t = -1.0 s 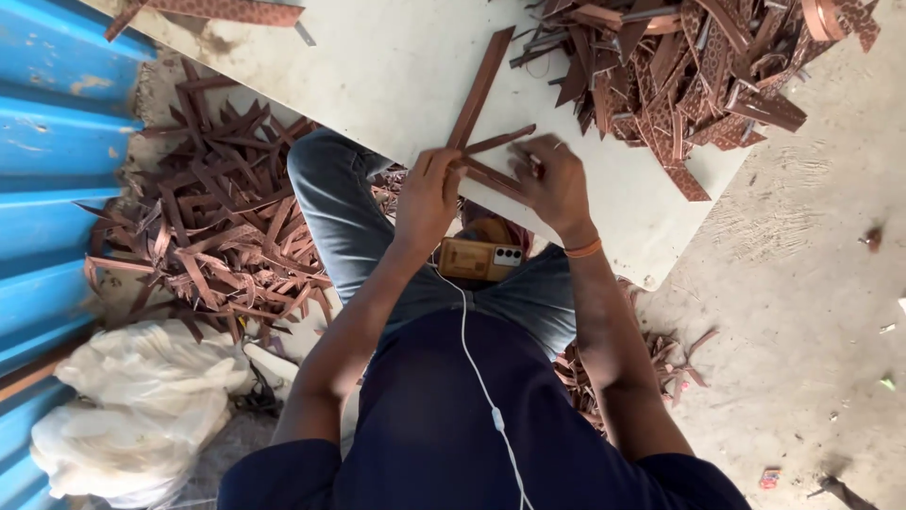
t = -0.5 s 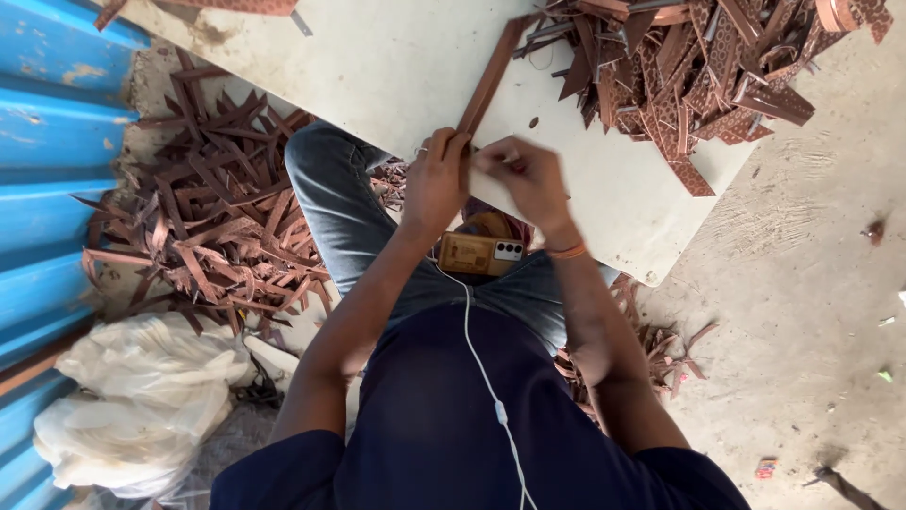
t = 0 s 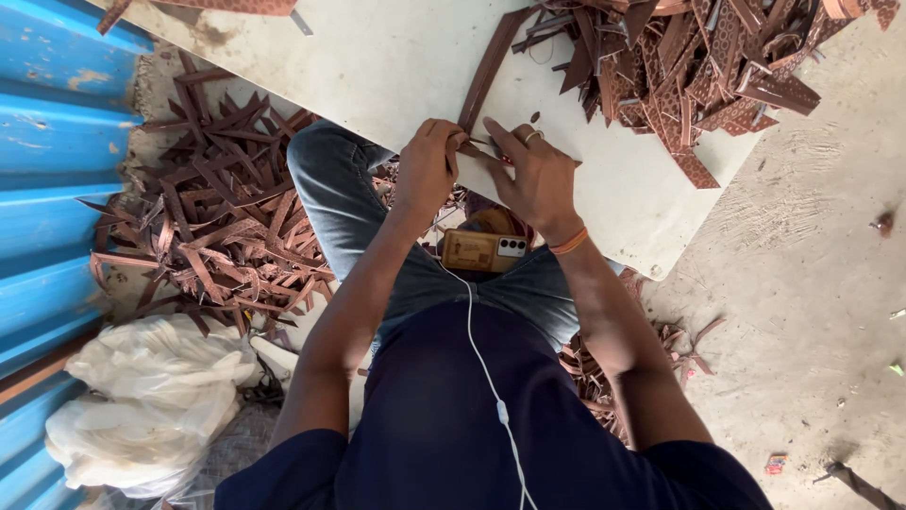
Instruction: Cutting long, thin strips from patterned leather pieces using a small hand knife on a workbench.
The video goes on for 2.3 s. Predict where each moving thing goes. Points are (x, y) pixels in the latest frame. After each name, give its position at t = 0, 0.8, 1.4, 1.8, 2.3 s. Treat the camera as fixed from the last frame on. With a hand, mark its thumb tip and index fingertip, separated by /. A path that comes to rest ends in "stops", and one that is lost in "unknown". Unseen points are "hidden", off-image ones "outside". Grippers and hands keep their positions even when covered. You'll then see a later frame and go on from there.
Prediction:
right hand: (482, 160)/(492, 120) (477, 144)/(479, 134) (486, 147)/(485, 140) (478, 152)/(482, 145) (486, 154)/(489, 144)

